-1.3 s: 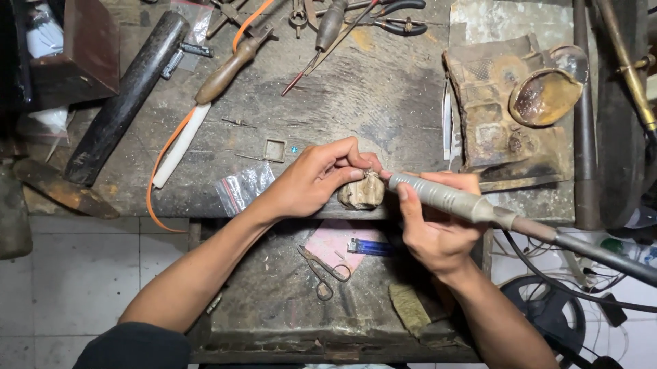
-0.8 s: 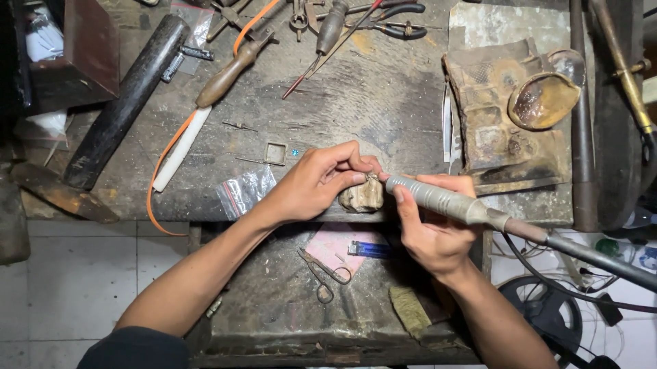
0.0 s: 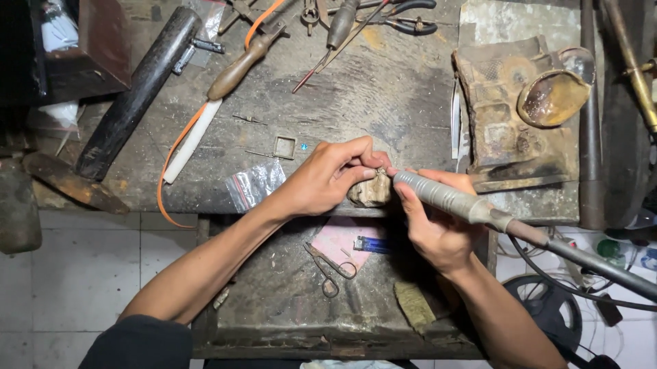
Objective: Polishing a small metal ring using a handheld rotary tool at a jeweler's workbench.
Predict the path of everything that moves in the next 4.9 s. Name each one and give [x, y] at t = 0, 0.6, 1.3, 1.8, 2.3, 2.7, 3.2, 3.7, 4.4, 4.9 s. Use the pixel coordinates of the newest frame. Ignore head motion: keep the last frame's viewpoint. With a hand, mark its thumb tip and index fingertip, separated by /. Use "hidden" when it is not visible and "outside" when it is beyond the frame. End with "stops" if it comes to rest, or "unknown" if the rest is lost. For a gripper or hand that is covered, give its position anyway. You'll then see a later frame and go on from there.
gray rotary tool handpiece: [450, 201] [453, 200] [446, 199] [448, 200] [445, 201] [459, 202] [461, 208] [466, 203] [458, 199] [454, 191]
left hand: [377, 171]/[374, 172] [377, 171]/[373, 172] [378, 172]/[373, 172] [378, 172]/[374, 172] [377, 172]/[372, 172] [376, 172]/[373, 170] [369, 168]/[377, 148] [369, 167]/[376, 145] [374, 171]/[376, 168] [375, 171]/[374, 169]
right hand: [397, 182]/[422, 173] [406, 182]/[429, 179] [397, 184]/[422, 176] [409, 186]/[432, 181] [394, 186]/[420, 179] [413, 186]/[435, 183] [418, 189]/[438, 186] [426, 185]/[449, 178] [412, 179]/[436, 178] [402, 178]/[424, 173]

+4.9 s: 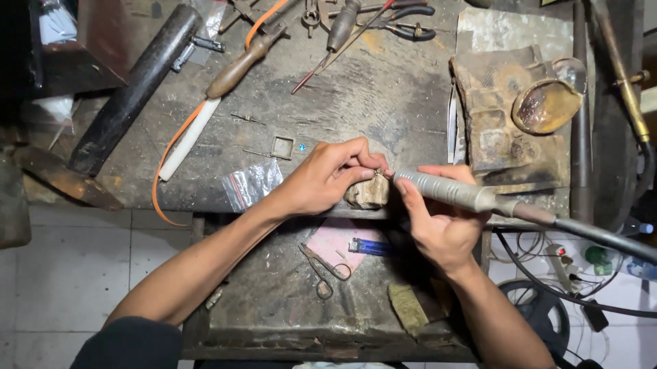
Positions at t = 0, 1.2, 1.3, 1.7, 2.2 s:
small silver ring: [378, 172] [374, 167] [374, 163] [356, 165] [331, 168]
gray rotary tool handpiece: [452, 193] [474, 208] [476, 209] [476, 211] [479, 213]
left hand: [374, 172]/[374, 170] [368, 169]/[377, 149] [368, 169]/[373, 144] [326, 189]/[343, 168] [312, 198]/[310, 188]
right hand: [400, 179]/[422, 174] [429, 186]/[448, 182] [430, 186]/[451, 181] [438, 192]/[453, 185] [440, 198]/[460, 187]

